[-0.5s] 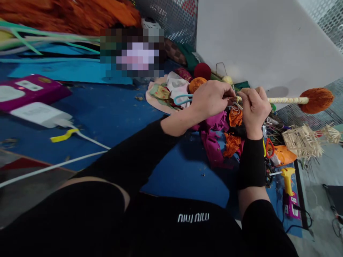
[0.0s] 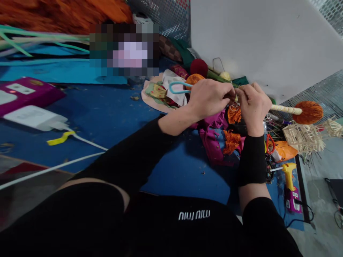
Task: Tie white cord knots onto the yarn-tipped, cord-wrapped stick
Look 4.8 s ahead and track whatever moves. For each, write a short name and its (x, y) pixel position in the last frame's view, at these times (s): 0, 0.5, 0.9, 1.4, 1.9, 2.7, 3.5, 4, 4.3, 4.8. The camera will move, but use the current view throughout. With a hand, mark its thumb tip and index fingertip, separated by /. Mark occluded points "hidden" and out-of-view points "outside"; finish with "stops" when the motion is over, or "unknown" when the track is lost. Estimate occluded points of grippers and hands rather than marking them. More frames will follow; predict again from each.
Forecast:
cord-wrapped stick with orange yarn tip: (263, 106) (266, 114) (248, 91) (239, 83) (264, 83) (270, 28) (275, 40) (266, 44) (271, 55) (263, 82)
white cord: (236, 99) (237, 98) (250, 107) (266, 112) (262, 108) (250, 112) (230, 84) (231, 87) (231, 91) (233, 97)
left hand: (228, 99)/(231, 97) (234, 103)/(239, 103) (224, 88)/(228, 84) (198, 69)/(201, 65) (210, 80)/(213, 73) (221, 69)/(221, 65) (226, 81)/(226, 77) (225, 81)/(223, 78) (224, 87)/(228, 84) (226, 93)/(229, 91)
right hand: (237, 86)/(237, 93) (238, 91)/(239, 100) (267, 95)/(270, 94) (320, 107)/(314, 117) (304, 103)/(302, 105) (284, 97)/(281, 101) (226, 84)/(222, 93) (233, 86)/(229, 100) (233, 88)/(230, 99) (236, 85)/(235, 94)

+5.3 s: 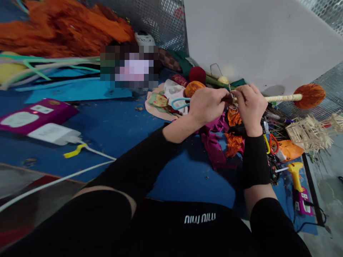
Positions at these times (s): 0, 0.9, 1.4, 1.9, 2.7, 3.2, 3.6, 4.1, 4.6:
cord-wrapped stick with orange yarn tip: (263, 99) (250, 100) (231, 82) (255, 92) (266, 51) (258, 76) (262, 96) (262, 101) (265, 106)
white cord: (233, 96) (243, 110) (271, 93) (257, 107) (226, 85) (228, 95) (232, 100) (233, 101) (235, 104)
left hand: (226, 101)/(229, 101) (226, 97)/(232, 96) (194, 75)/(199, 71) (204, 87)/(211, 83) (220, 84)/(224, 76) (222, 92)/(225, 87) (223, 97)/(228, 96) (224, 101)/(228, 100) (224, 103)/(230, 91)
right hand: (234, 88)/(233, 95) (241, 90)/(242, 86) (296, 99)/(298, 105) (282, 100)/(288, 96) (231, 89)/(228, 99) (231, 91)/(227, 96) (235, 88)/(232, 91) (233, 89)/(231, 94) (237, 91)/(234, 96)

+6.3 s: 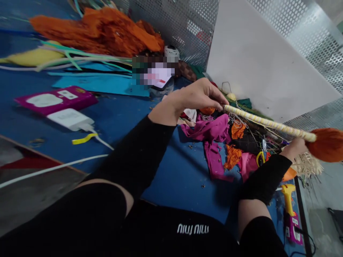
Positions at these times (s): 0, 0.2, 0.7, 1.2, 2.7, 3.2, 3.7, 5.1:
cord-wrapped stick with orange yarn tip: (257, 119) (273, 105) (275, 81) (270, 94) (257, 136) (249, 111) (255, 117) (263, 107)
white cord: (257, 127) (251, 124) (237, 107) (234, 114) (240, 114) (261, 125) (259, 131) (236, 114)
left hand: (221, 109)/(227, 106) (230, 109)/(236, 104) (233, 103)/(238, 98) (233, 107)/(234, 106) unknown
right hand: (296, 122)/(297, 123) (285, 122)/(291, 119) (241, 108)/(236, 116) (239, 109)/(233, 116) (237, 117)/(237, 123) (294, 133)/(295, 134) (292, 125)/(291, 126) (239, 110)/(237, 115)

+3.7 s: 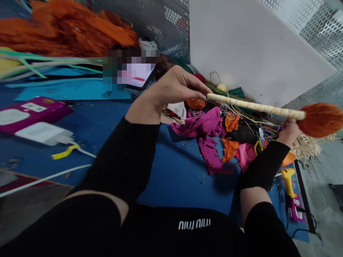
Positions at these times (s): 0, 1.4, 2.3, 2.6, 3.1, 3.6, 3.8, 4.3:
cord-wrapped stick with orange yarn tip: (247, 105) (254, 93) (256, 121) (254, 120) (238, 94) (242, 101) (263, 87) (271, 68)
white cord: (255, 120) (226, 104) (230, 100) (231, 101) (259, 110) (252, 114) (240, 115) (226, 96)
left hand: (206, 97)/(211, 93) (223, 102)/(225, 98) (228, 110)/(231, 110) (228, 110)/(230, 111) (208, 88)/(210, 85) (204, 92)/(207, 89) (215, 94)/(218, 89) (220, 93)/(224, 88)
right hand: (287, 109)/(287, 111) (229, 99)/(228, 105) (235, 104)/(233, 111) (235, 103)/(231, 104) (288, 115)/(290, 118) (282, 108)/(284, 116) (284, 109)/(286, 109) (224, 96)/(224, 106)

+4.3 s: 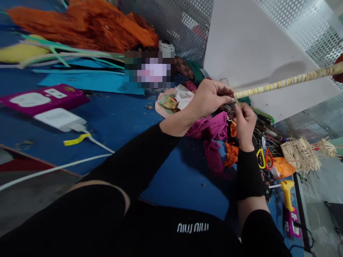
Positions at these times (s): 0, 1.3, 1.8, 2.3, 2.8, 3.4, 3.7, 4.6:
cord-wrapped stick with orange yarn tip: (281, 84) (270, 98) (279, 100) (269, 83) (260, 91) (256, 109) (258, 118) (248, 114)
white cord: (236, 104) (239, 113) (241, 120) (237, 106) (243, 115) (244, 119) (243, 119) (246, 107)
left hand: (231, 101)/(235, 97) (234, 108)/(239, 105) (235, 110)/(238, 110) (234, 101)/(234, 104) (228, 103)/(232, 102) (230, 111)/(233, 109) (233, 115)/(234, 113) (230, 110)/(234, 110)
right hand: (235, 104)/(233, 113) (251, 99)/(248, 116) (252, 99)/(253, 119) (247, 106)/(236, 112) (256, 113)/(245, 120) (258, 110)/(246, 115) (256, 105)/(245, 111) (263, 103)/(254, 109)

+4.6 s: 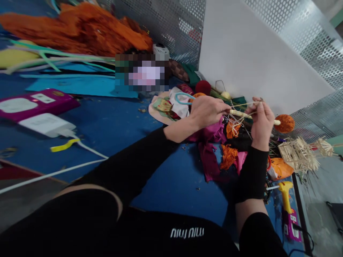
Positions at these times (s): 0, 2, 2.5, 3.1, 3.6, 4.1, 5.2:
cord-wrapped stick with orange yarn tip: (244, 115) outside outside outside outside outside (257, 47)
white cord: (241, 107) hidden hidden (211, 132) (216, 139) (225, 141) (232, 130)
left hand: (225, 111)/(229, 110) (139, 9)/(145, 18) (152, 27)/(146, 16) (168, 38)/(165, 29) (185, 55)/(186, 46) (200, 62)/(199, 54) (228, 93)/(223, 94)

